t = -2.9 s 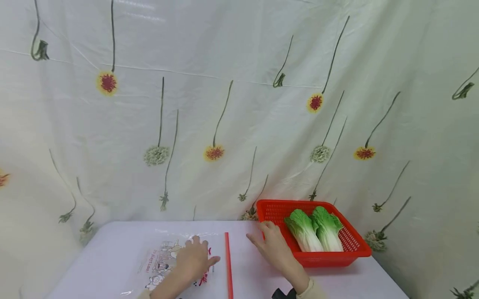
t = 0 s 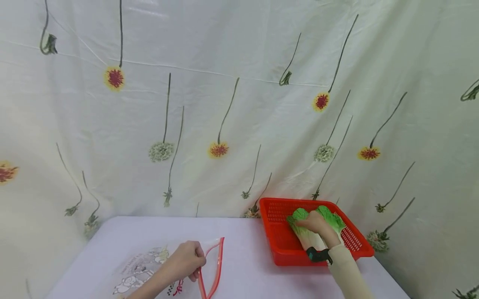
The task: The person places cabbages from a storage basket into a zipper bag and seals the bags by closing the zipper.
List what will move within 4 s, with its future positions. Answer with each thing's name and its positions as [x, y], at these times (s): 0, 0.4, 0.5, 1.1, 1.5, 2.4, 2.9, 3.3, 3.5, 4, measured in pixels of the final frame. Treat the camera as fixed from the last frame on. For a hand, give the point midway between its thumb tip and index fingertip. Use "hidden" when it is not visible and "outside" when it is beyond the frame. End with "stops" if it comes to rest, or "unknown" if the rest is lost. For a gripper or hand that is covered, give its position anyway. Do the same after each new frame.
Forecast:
green and white cabbage: [305, 229] [306, 230] [305, 230] [303, 230] [303, 230] [302, 221] [287, 199] [252, 214] [234, 231] [226, 247]
left hand: [195, 261] [195, 262] [195, 262] [195, 262] [195, 262] [193, 256] [193, 253] [195, 250] [196, 247] [200, 243]
right hand: [292, 225] [300, 231] [300, 234] [296, 235] [296, 236] [290, 224] [281, 199] [243, 217] [226, 232] [216, 243]

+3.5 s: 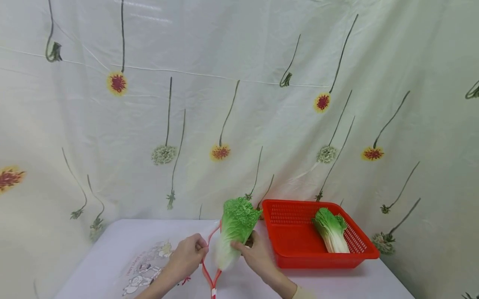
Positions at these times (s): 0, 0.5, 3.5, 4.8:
clear printed zipper bag with red zip: [168, 266] [172, 266] [190, 266] [215, 257]
green and white cabbage: [236, 233] [228, 249] [208, 263] [213, 263]
left hand: [198, 249] [202, 245] [185, 284] [191, 232]
right hand: [228, 234] [219, 245] [230, 247] [237, 226]

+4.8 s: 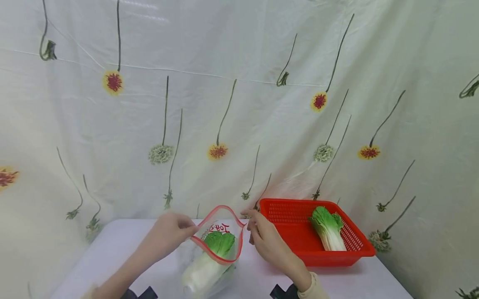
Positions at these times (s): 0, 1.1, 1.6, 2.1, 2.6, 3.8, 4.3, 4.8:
clear printed zipper bag with red zip: [213, 256] [220, 254] [214, 249] [205, 242] [186, 258] [176, 268] stops
green and white cabbage: [210, 262] [225, 268] [217, 260] [203, 255] [183, 266] stops
left hand: [188, 231] [187, 222] [173, 210] [175, 208] [168, 256] [201, 246] stops
right hand: [234, 225] [231, 223] [239, 228] [226, 218] [207, 229] [299, 224] [315, 225] [315, 233]

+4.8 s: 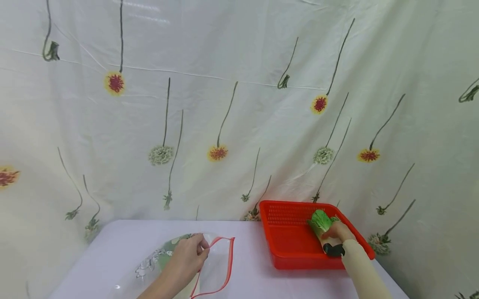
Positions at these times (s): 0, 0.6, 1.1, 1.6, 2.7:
green and white cabbage: [326, 232] [316, 222] [286, 209] [247, 223] [219, 255]
left hand: [200, 250] [200, 247] [200, 244] [198, 243] [199, 237]
right hand: [315, 235] [305, 218] [283, 207] [244, 221] [210, 254]

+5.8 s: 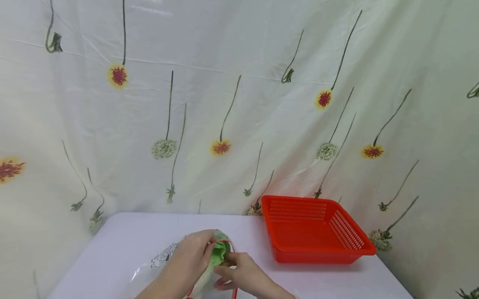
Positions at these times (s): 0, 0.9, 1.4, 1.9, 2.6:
clear printed zipper bag with red zip: [183, 267] [202, 262] [215, 251] [208, 242] [208, 260]
green and white cabbage: hidden hidden [212, 274] [202, 260] [206, 283]
green and white cabbage: [210, 264] [214, 256] [219, 233] [213, 227] [213, 250]
left hand: [208, 247] [191, 291] [169, 225] [166, 205] [205, 221]
right hand: [207, 263] [234, 240] [247, 231] [249, 230] [220, 217]

